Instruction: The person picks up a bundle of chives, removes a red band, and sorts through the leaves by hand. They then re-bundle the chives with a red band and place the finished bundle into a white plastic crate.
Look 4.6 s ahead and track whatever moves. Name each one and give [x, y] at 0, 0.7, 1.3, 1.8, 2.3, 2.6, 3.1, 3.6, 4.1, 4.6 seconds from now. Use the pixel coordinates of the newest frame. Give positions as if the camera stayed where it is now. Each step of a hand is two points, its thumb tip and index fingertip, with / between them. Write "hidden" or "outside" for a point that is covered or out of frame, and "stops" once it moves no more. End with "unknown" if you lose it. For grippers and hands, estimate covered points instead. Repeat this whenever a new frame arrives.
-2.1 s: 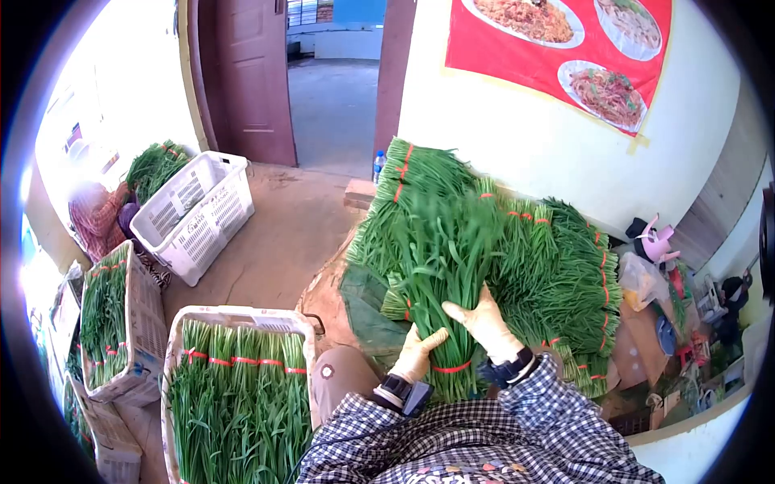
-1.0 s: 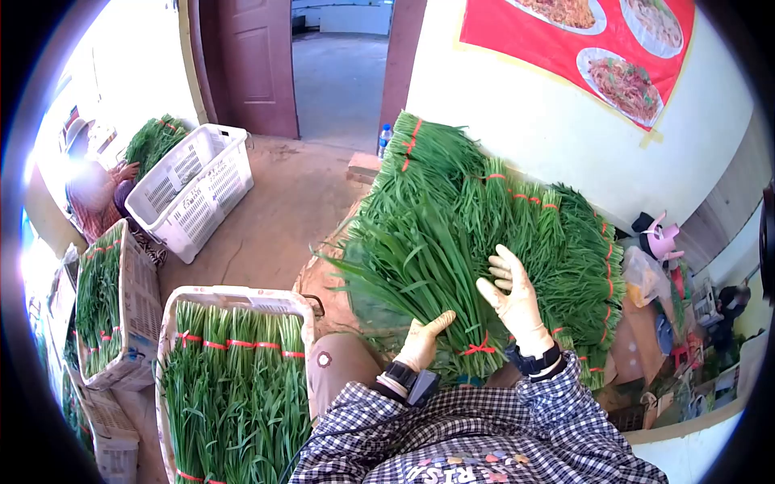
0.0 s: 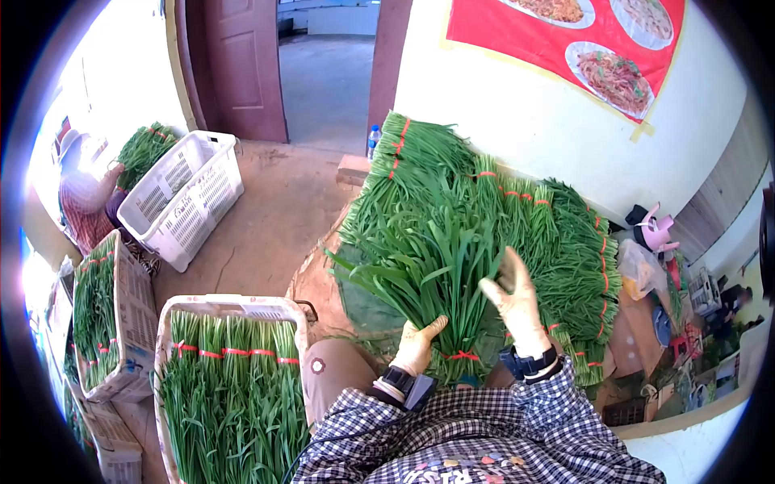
chive bundle with red band: [438, 284] [434, 284] [453, 285] [560, 304] [566, 319] [563, 327] [538, 318] [566, 356] stops
single chive stalk: hidden [441, 271] [468, 280] [586, 331] [593, 347] [564, 434] [609, 430] hidden hidden hidden
left hand: [445, 315]/[442, 300] [446, 314]/[442, 300] [460, 319]/[458, 305] [547, 320]/[545, 303] [531, 353]/[525, 307] [526, 353]/[527, 309] [519, 333]/[513, 320] [532, 371]/[530, 348] [557, 345]/[560, 334] [558, 348]/[560, 337]
right hand: [486, 279]/[507, 247] [454, 273]/[462, 262] [486, 267]/[490, 264] [595, 328]/[601, 325] [611, 343]/[611, 336] [563, 413]/[568, 408] [619, 423]/[615, 423] [573, 385]/[574, 373] [577, 372]/[581, 358] [585, 376]/[584, 367]

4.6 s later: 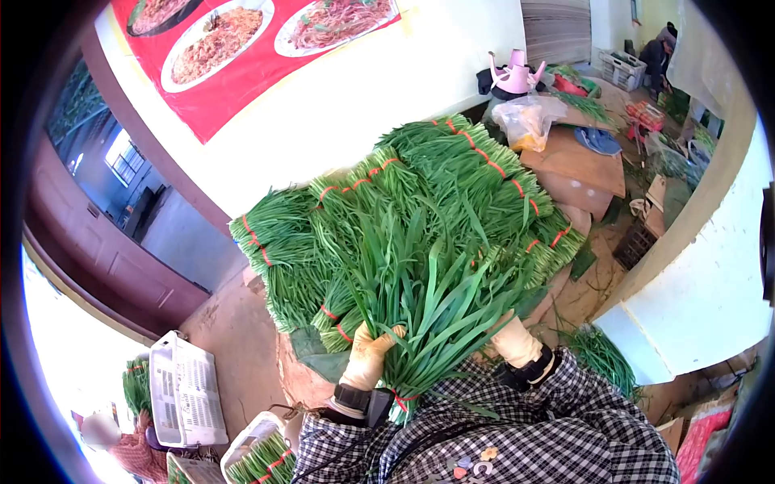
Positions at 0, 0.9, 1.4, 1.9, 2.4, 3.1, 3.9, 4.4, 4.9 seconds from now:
chive bundle with red band: [421, 315] [416, 340] [356, 362] outside outside [318, 469] [318, 482] [320, 482] [304, 480]
chive bundle with red band: [345, 329] [345, 329] [345, 329] [345, 329] [345, 329] [345, 329] [354, 315] [364, 324] [312, 348]
left hand: [400, 325]/[396, 314] [405, 395]/[396, 361] [336, 395]/[299, 360] outside/[178, 473] outside [307, 453]/[284, 459] [333, 476]/[325, 466] [334, 475]/[327, 465] [267, 455]/[258, 442]
right hand: [478, 313]/[471, 304] [463, 343]/[454, 286] [362, 349]/[341, 299] outside/[166, 463] outside/[282, 479] [274, 437]/[271, 434] [341, 333]/[332, 319] [356, 335]/[349, 328] [324, 347]/[299, 331]

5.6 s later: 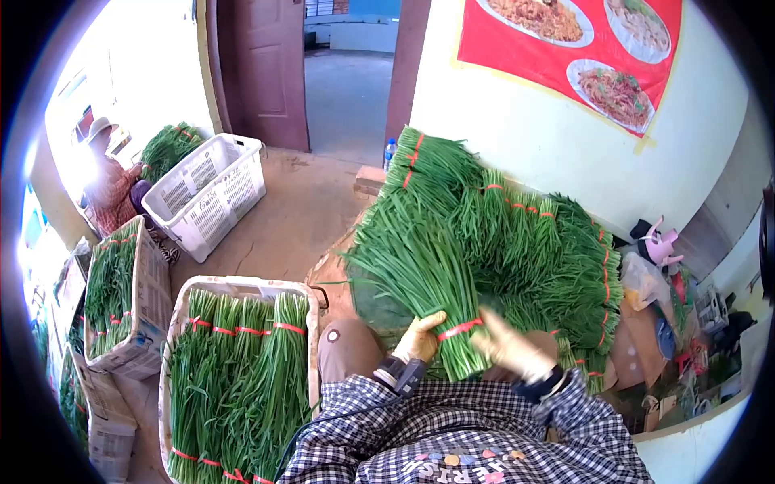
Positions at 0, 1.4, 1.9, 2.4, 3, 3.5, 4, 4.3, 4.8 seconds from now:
chive bundle with red band: [430, 281] [435, 271] [473, 273] [447, 257] [420, 274] stops
left hand: [441, 311]/[446, 298] [432, 305]/[432, 293] [447, 318]/[452, 303] [466, 333]/[450, 299] [433, 307]/[427, 294] [432, 307]/[426, 297] stops
right hand: [473, 337]/[482, 301] [466, 298]/[469, 287] [488, 274]/[477, 266] [481, 292]/[470, 275] [447, 292]/[450, 269] [441, 294]/[441, 280] [425, 284]/[433, 271] [434, 278]/[436, 275] [458, 319]/[451, 321]

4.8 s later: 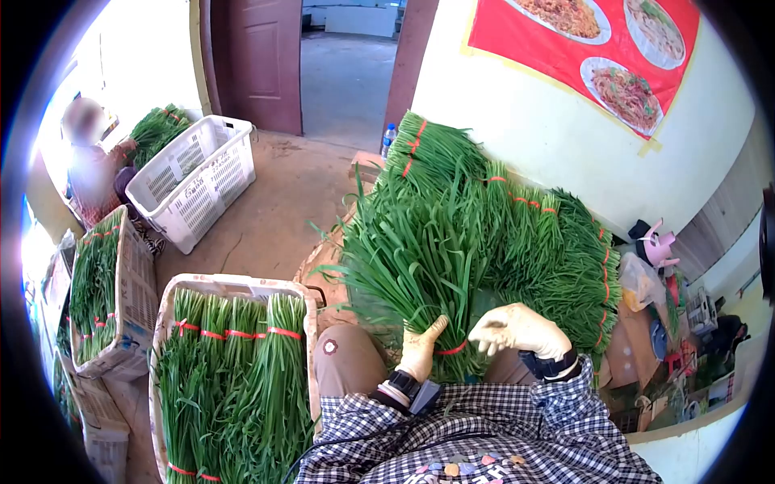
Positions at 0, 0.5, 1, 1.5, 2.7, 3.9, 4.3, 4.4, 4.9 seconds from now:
chive bundle with red band: [424, 276] [428, 280] [432, 284] [431, 282] [438, 276] [448, 290] [430, 277] [407, 271] [162, 385]
right hand: [479, 333]/[470, 334] [453, 313]/[443, 287] [453, 316]/[455, 310] [456, 298]/[462, 297] [502, 271]/[501, 264] [480, 300]/[482, 284] [483, 314]/[494, 271] [456, 347]/[469, 275] [203, 323]/[151, 321]

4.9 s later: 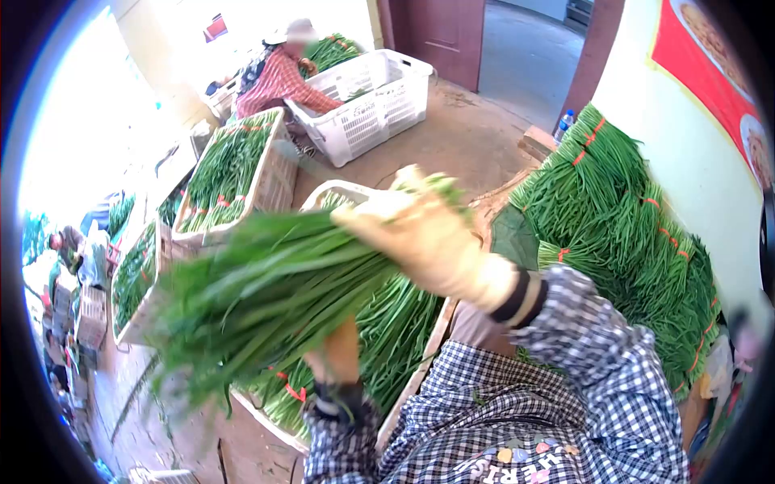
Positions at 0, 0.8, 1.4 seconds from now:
chive bundle with red band: [309, 272] [363, 290] [373, 297]
left hand: [296, 306]/[309, 274] [371, 301]/[341, 257] [386, 314]/[358, 274]
right hand: [392, 226]/[340, 205] [393, 245]/[372, 246] [374, 253]/[378, 241]

